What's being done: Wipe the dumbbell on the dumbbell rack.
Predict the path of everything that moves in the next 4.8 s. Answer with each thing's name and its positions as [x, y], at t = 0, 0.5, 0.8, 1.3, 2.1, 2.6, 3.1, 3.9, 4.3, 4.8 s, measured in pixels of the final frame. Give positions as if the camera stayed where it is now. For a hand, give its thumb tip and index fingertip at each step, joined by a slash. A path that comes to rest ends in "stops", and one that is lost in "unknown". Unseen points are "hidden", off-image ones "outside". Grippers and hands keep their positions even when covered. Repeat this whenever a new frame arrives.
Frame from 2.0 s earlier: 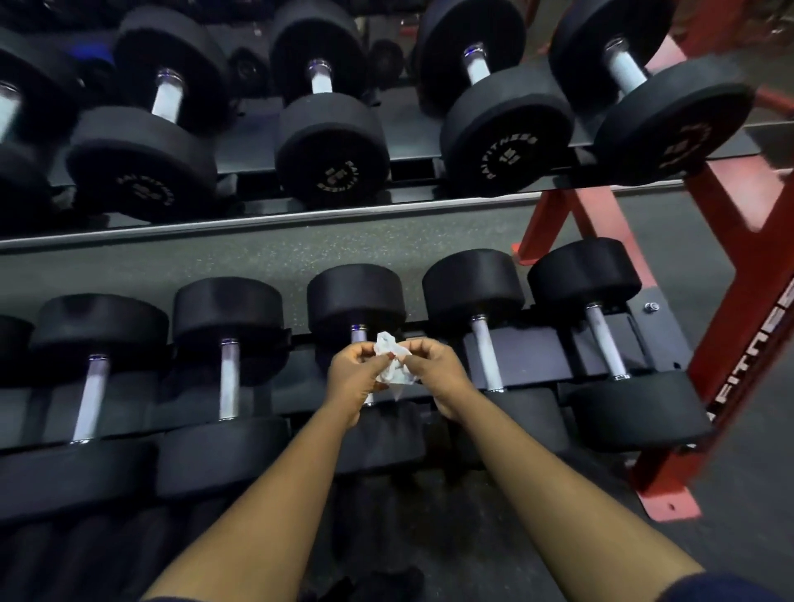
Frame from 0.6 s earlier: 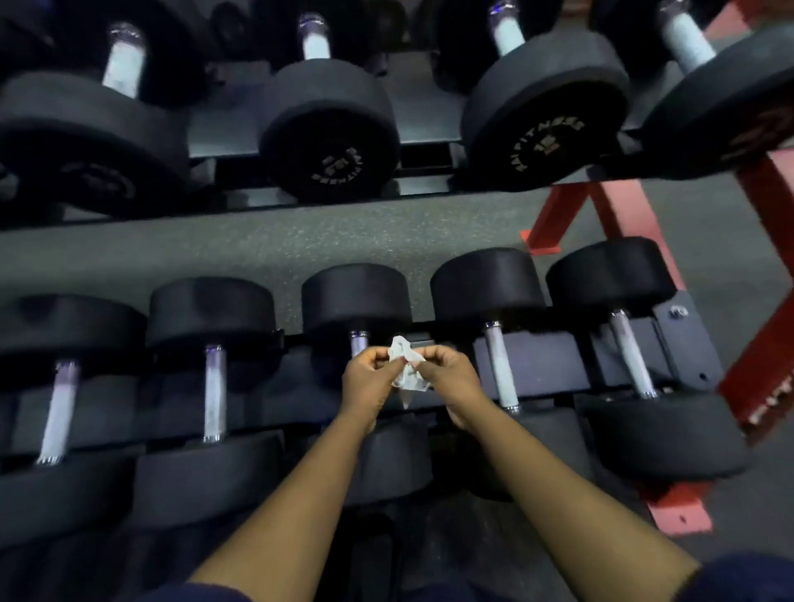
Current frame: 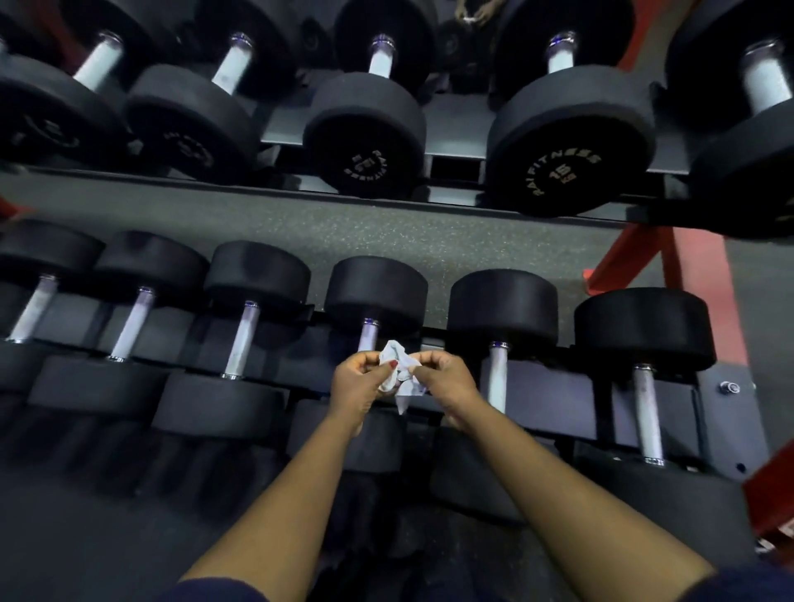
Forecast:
crumpled white wipe: [401, 371] [380, 357] [359, 366] [355, 341] [362, 347] [365, 351] [373, 364] [369, 365] [357, 353] [356, 366]
left hand: [394, 366]/[392, 363] [378, 375]/[370, 366] [339, 387]/[349, 376] [334, 385]/[341, 382] [322, 382]/[331, 378] [323, 383]/[333, 377] [324, 383]/[334, 378] [323, 384]/[334, 378] [323, 383]/[334, 379] [323, 384]/[323, 371]
right hand: [414, 374]/[406, 363] [371, 361]/[377, 354] [351, 371]/[350, 360] [363, 353]/[355, 344] [344, 390]/[350, 392] [366, 371]/[363, 363] [371, 356]/[356, 362] [360, 367]/[370, 365] [367, 374]/[361, 360] [332, 391]/[336, 392]

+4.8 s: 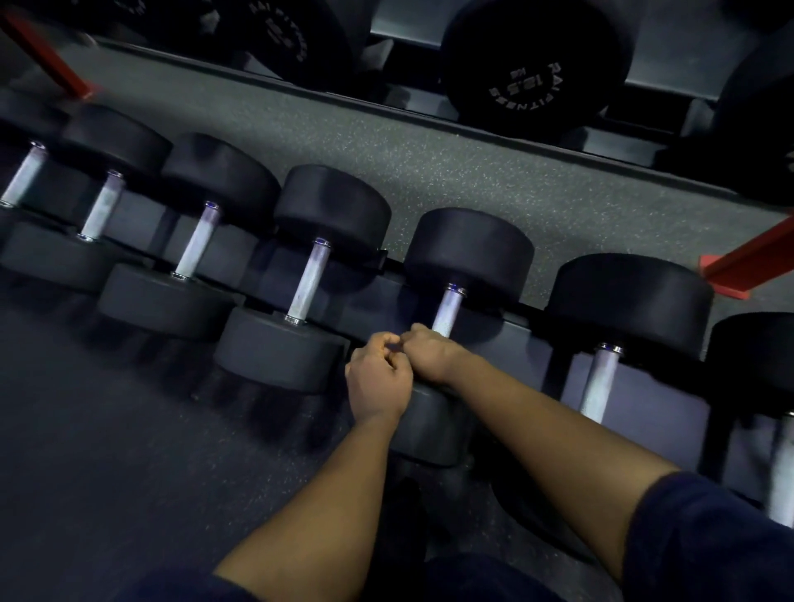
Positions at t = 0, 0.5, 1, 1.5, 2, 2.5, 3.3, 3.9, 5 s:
crumpled white wipe: [432, 337] [429, 352] [427, 368] [417, 365] [415, 363] [434, 352] [457, 292] [437, 299] hidden
left hand: [397, 356]/[397, 339] [393, 360]/[388, 333] [393, 360]/[389, 335] [393, 355]/[391, 334] [392, 356]/[394, 337] [395, 354]/[406, 352] stops
right hand: [401, 359]/[403, 359] [408, 353]/[412, 358] [436, 378]/[450, 384] [415, 369]/[407, 353] [426, 378]/[419, 359] [427, 357]/[444, 350] [456, 296]/[465, 295] [452, 307]/[437, 296] [423, 310]/[430, 303]

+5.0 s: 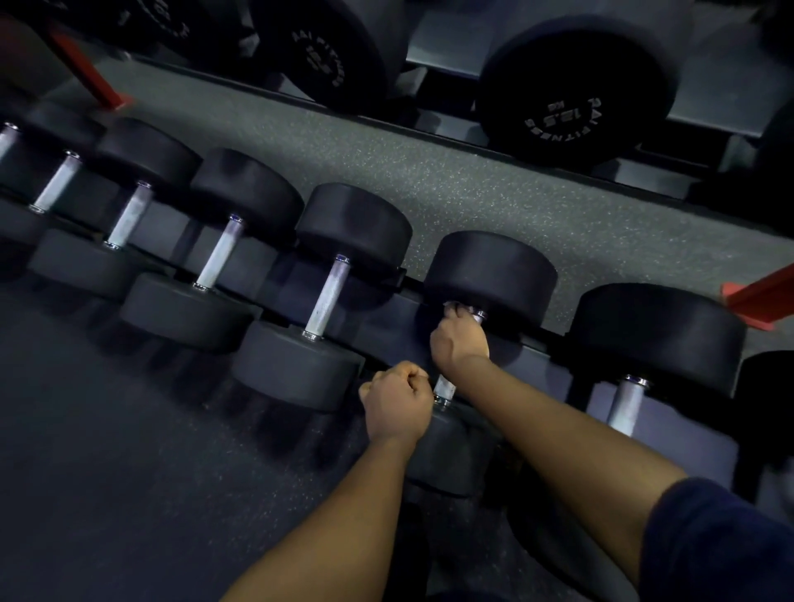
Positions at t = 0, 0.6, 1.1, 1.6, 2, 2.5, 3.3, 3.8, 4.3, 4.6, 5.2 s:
crumpled white wipe: hidden [463, 324] [469, 322] [460, 347] [476, 331] [476, 330] [480, 376] [510, 375] [550, 396] [571, 414] [662, 452]
left hand: [414, 376]/[424, 374] [413, 375]/[424, 375] [413, 374]/[426, 374] [414, 376]/[426, 376] [414, 377]/[427, 376] [414, 377]/[427, 376] [419, 376]/[432, 382] [445, 371]/[438, 376] [486, 372]/[480, 379] [498, 381]/[493, 388] [602, 449]/[588, 452]
right hand: [442, 332]/[449, 324] [459, 358]/[456, 352] [478, 333]/[479, 324] [464, 382]/[442, 359] [469, 331]/[461, 335] [475, 335]/[461, 333] [488, 383]/[476, 358] [501, 386]/[527, 356] [546, 397]/[545, 382] [572, 405]/[573, 398] [657, 467]/[656, 438]

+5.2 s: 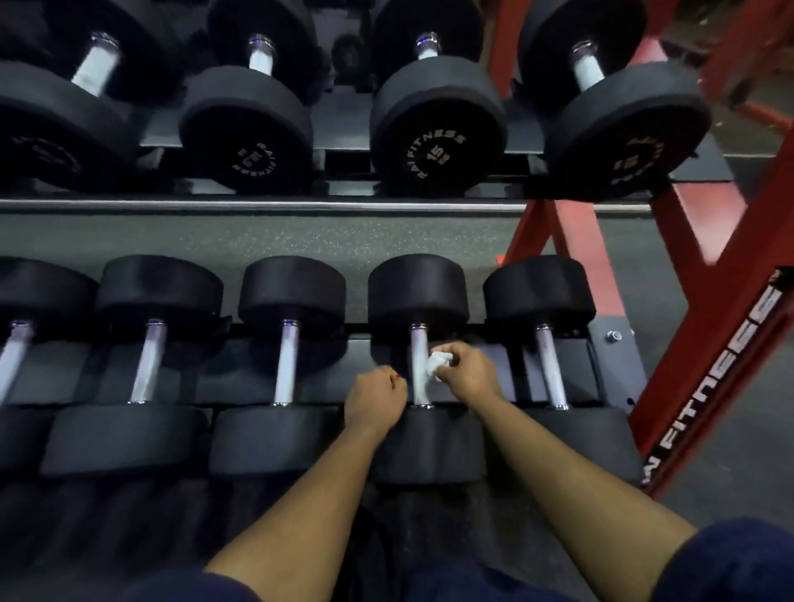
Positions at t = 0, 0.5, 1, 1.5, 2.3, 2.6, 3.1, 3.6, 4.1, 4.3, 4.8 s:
crumpled white wipe: [437, 362] [440, 333] [417, 396] hidden hidden [401, 394] [412, 401] [422, 408] [410, 399] [437, 402] [432, 329]
left hand: [396, 377]/[393, 386] [408, 396]/[415, 401] [402, 395]/[412, 397] [403, 391]/[410, 395] [397, 393]/[402, 393] [400, 401]/[398, 388] [400, 402]/[395, 382] [401, 398]/[396, 381] [401, 399]/[397, 380] [400, 397]/[407, 390] [400, 397]/[415, 404]
right hand: [436, 373]/[432, 355] [440, 330]/[445, 330] [429, 403]/[417, 400] [419, 368]/[424, 371] [407, 390]/[402, 390] [414, 394]/[413, 395] [408, 393]/[407, 394] [427, 401]/[425, 397] [417, 411]/[409, 408] [442, 405]/[441, 402] [430, 327]/[437, 329]

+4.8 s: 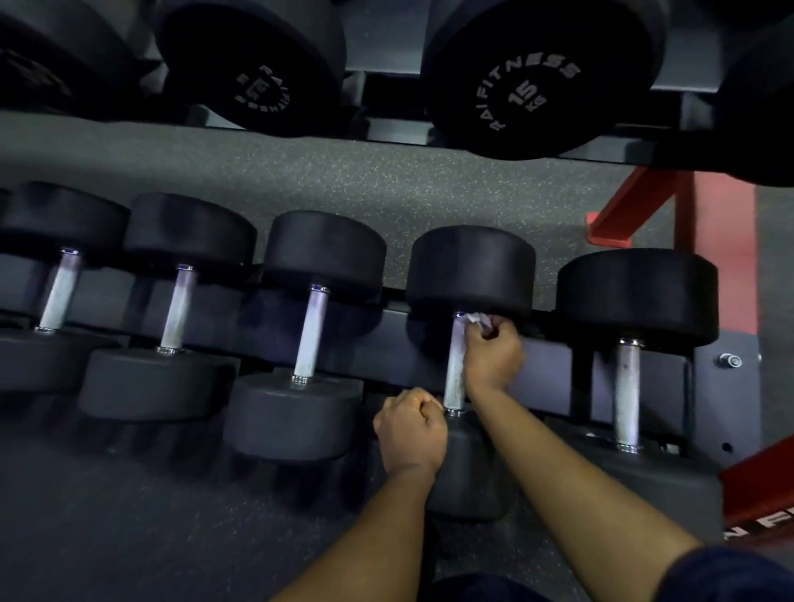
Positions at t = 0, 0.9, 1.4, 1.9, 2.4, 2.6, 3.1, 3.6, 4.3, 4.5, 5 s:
crumpled white wipe: [479, 321] [475, 319] [475, 325] [475, 330] [452, 349] [467, 334] [434, 361] [433, 369] [462, 383] [486, 383] [613, 417]
left hand: [423, 404]/[440, 412] [425, 405]/[440, 413] [424, 406]/[439, 413] [424, 405]/[441, 413] [424, 405]/[441, 412] [424, 405]/[441, 412] [425, 404]/[442, 412] [425, 404]/[432, 407] [431, 397]/[440, 403] [443, 387]/[443, 392] [536, 398]/[537, 389]
right hand: [476, 321]/[485, 321] [474, 329]/[474, 330] [432, 342]/[435, 338] [475, 337]/[476, 333] [457, 358]/[452, 352] [468, 349]/[473, 354] [448, 354]/[453, 357] [443, 355]/[445, 351] [472, 389]/[471, 376] [480, 393]/[492, 373] [605, 427]/[614, 410]

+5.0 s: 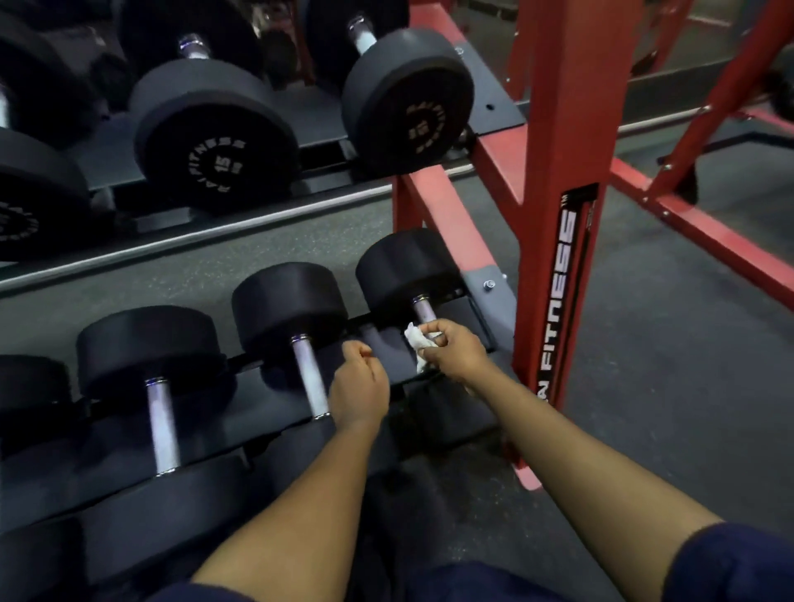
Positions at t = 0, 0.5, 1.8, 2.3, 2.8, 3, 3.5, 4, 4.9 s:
crumpled white wipe: [421, 343] [471, 328] [440, 318] [429, 307] [420, 313] [424, 327] [423, 355] [423, 316] [451, 348]
left hand: [366, 358]/[366, 353] [437, 364]/[434, 364] [435, 367]/[445, 363] [434, 367]/[444, 364] [435, 365]/[444, 364] [430, 367]/[438, 363] [427, 367]/[428, 364] stops
right hand: [421, 352]/[417, 337] [478, 333]/[470, 320] [437, 315]/[444, 320] [440, 305]/[433, 301] [438, 317]/[429, 318] [448, 351]/[451, 353] [426, 342]/[426, 341] [442, 325]/[426, 312] [464, 350]/[463, 352]

